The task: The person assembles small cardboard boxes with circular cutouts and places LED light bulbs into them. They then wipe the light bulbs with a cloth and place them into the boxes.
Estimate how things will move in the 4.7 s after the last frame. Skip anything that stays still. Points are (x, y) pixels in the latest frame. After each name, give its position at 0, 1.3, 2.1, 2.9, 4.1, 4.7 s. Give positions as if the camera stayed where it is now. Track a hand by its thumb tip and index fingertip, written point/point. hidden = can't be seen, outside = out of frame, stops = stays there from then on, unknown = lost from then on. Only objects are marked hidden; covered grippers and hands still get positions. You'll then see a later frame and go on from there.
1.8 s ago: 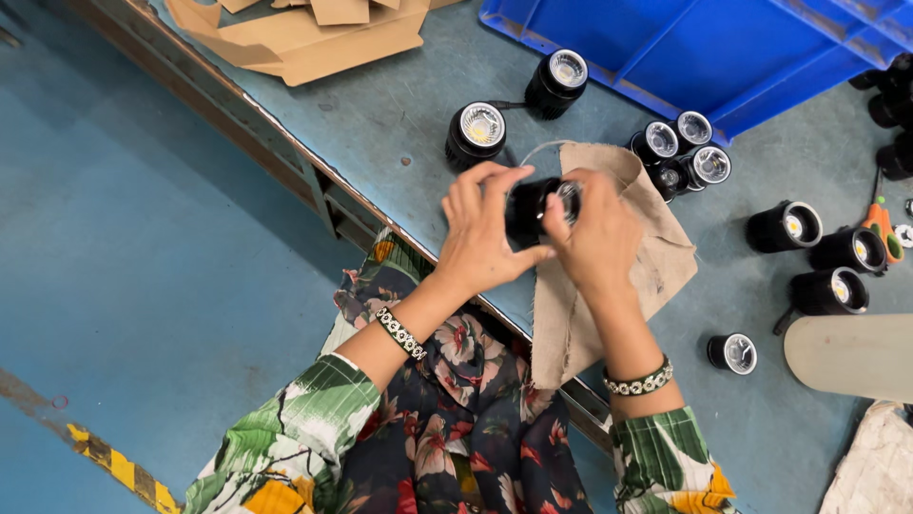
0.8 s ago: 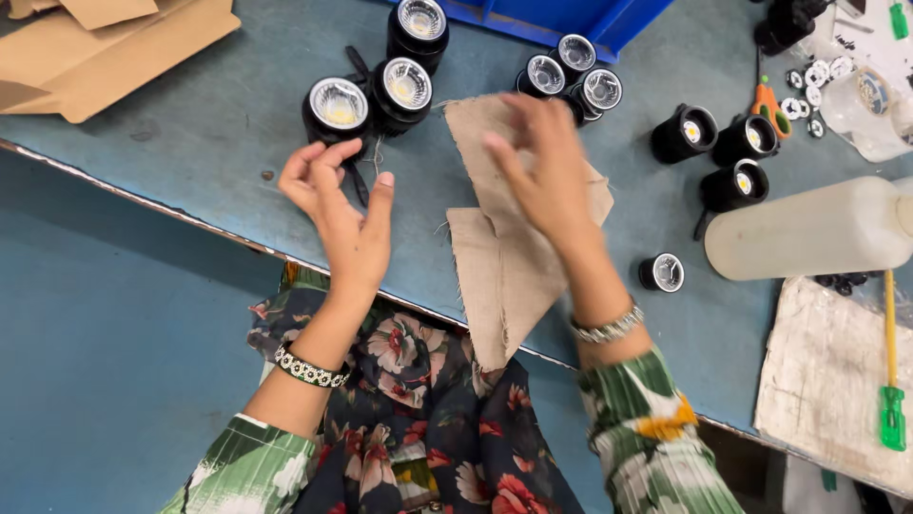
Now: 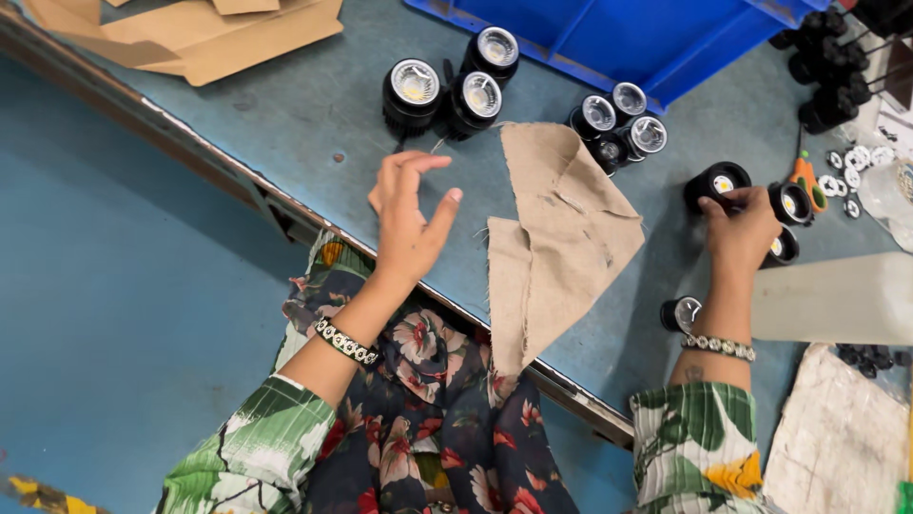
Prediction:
black cylindrical LED housing: (718, 190) (488, 246) (493, 242) (471, 254) (482, 241) (486, 241)
beige wiping cloth: (559, 236) (559, 236) (559, 236) (478, 260) (489, 288) (513, 272)
left hand: (457, 194)/(444, 161) (493, 270)/(500, 212) (498, 276)/(501, 195) (485, 268)/(481, 200) (484, 271)/(489, 203) (484, 274)/(487, 209)
right hand: (701, 198)/(729, 199) (641, 234)/(659, 219) (638, 238)/(662, 226) (468, 286)/(476, 256) (497, 253)/(507, 235) (681, 266)/(709, 249)

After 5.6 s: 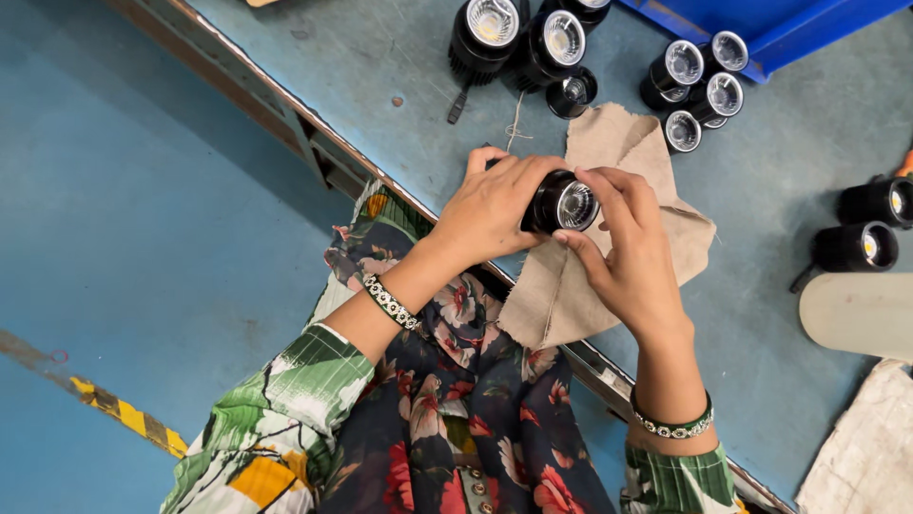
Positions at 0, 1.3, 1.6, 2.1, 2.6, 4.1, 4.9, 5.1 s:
black cylindrical LED housing: (551, 201) (549, 205) (548, 205) (547, 206) (544, 206) (545, 207) (481, 129) (475, 104)
small black-rimmed reflector lens: (575, 206) (568, 209) (568, 208) (562, 207) (558, 207) (564, 203) (487, 119) (479, 89)
left hand: (548, 236)/(562, 166) (545, 234)/(555, 163) (542, 238)/(554, 163) (543, 236)/(553, 164) (545, 238)/(555, 166) (544, 230)/(556, 174) (514, 150)/(472, 73) (497, 141)/(467, 58)
right hand: (552, 235)/(577, 170) (568, 245)/(549, 180) (562, 251)/(569, 174) (559, 237)/(562, 177) (568, 240)/(542, 188) (549, 199)/(568, 178) (698, 226)/(742, 208) (813, 228)/(891, 214)

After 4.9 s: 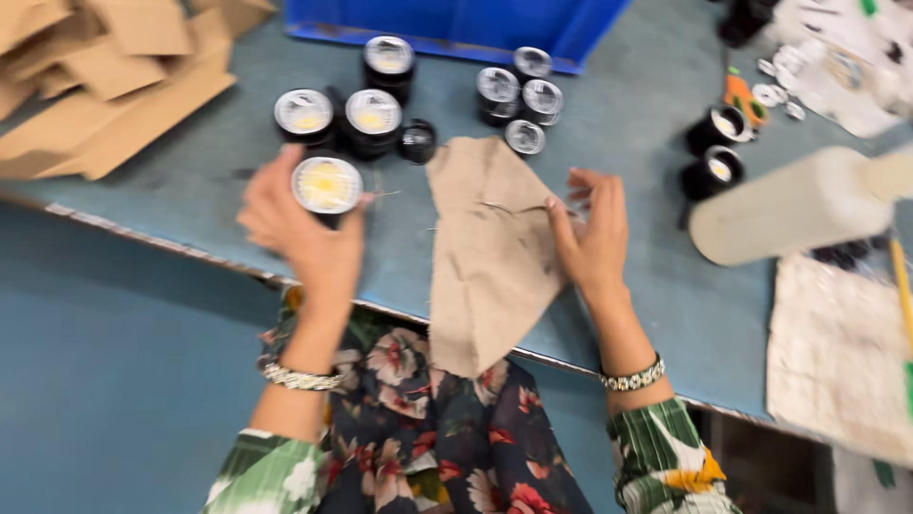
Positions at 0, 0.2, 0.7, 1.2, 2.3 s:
black cylindrical LED housing: (327, 194) (316, 173) (321, 166) (311, 163) (311, 163)
black cylindrical LED housing: (712, 173) (708, 174) (700, 176) (567, 180) (434, 247)
small black-rimmed reflector lens: (327, 184) (311, 160) stops
small black reflector cup: (417, 140) (417, 140) (417, 140) (417, 140) (469, 102)
left hand: (367, 200)/(290, 152) (353, 196)/(286, 140) (346, 190)/(272, 144) (416, 252)/(369, 181) (456, 286)/(438, 215)
right hand: (553, 203)/(578, 176) (652, 167)/(698, 134) (691, 177)/(708, 143) (550, 205)/(570, 136) (462, 121)/(472, 72)

